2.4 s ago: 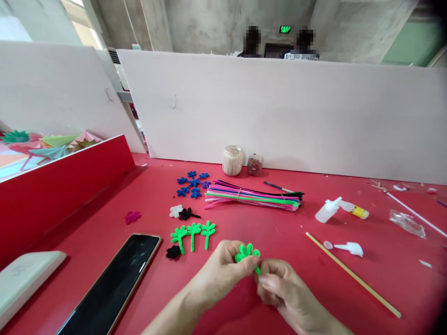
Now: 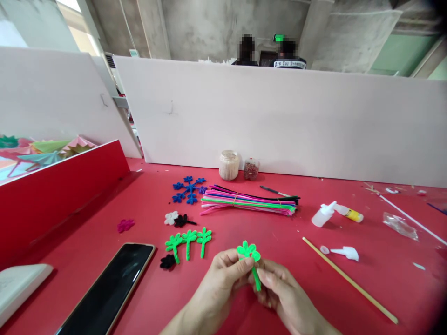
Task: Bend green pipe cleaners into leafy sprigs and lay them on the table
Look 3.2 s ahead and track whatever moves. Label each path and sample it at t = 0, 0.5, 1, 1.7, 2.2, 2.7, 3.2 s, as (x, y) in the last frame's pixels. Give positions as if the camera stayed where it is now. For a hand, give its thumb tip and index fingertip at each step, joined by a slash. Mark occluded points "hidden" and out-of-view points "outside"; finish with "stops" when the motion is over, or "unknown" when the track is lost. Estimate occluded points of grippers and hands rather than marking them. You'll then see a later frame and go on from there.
green pipe cleaner sprig: (251, 260) (251, 259) (249, 255) (247, 255) (250, 260) (256, 275) (247, 258)
left hand: (255, 259)/(258, 272) (259, 264)/(261, 276) (254, 256)/(252, 270) (252, 256)/(254, 266) (258, 263)/(258, 271) (260, 271)/(257, 278) (255, 258)/(253, 267)
right hand: (258, 270)/(258, 287) (256, 278)/(268, 292) (258, 266)/(260, 283) (254, 274)/(258, 286) (257, 280)/(265, 291) (264, 289)/(258, 306) (253, 279)/(260, 292)

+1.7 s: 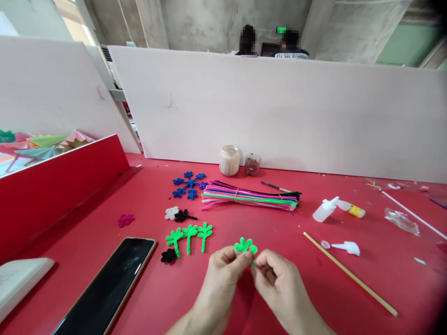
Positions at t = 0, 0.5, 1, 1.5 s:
green pipe cleaner sprig: (247, 249) (250, 255) (257, 269) (247, 253)
left hand: (252, 251)/(254, 260) (259, 258)/(258, 266) (260, 266)/(257, 273) (256, 253)/(253, 262)
right hand: (254, 268)/(258, 280) (257, 275)/(265, 285) (264, 283)/(258, 300) (253, 273)/(260, 286)

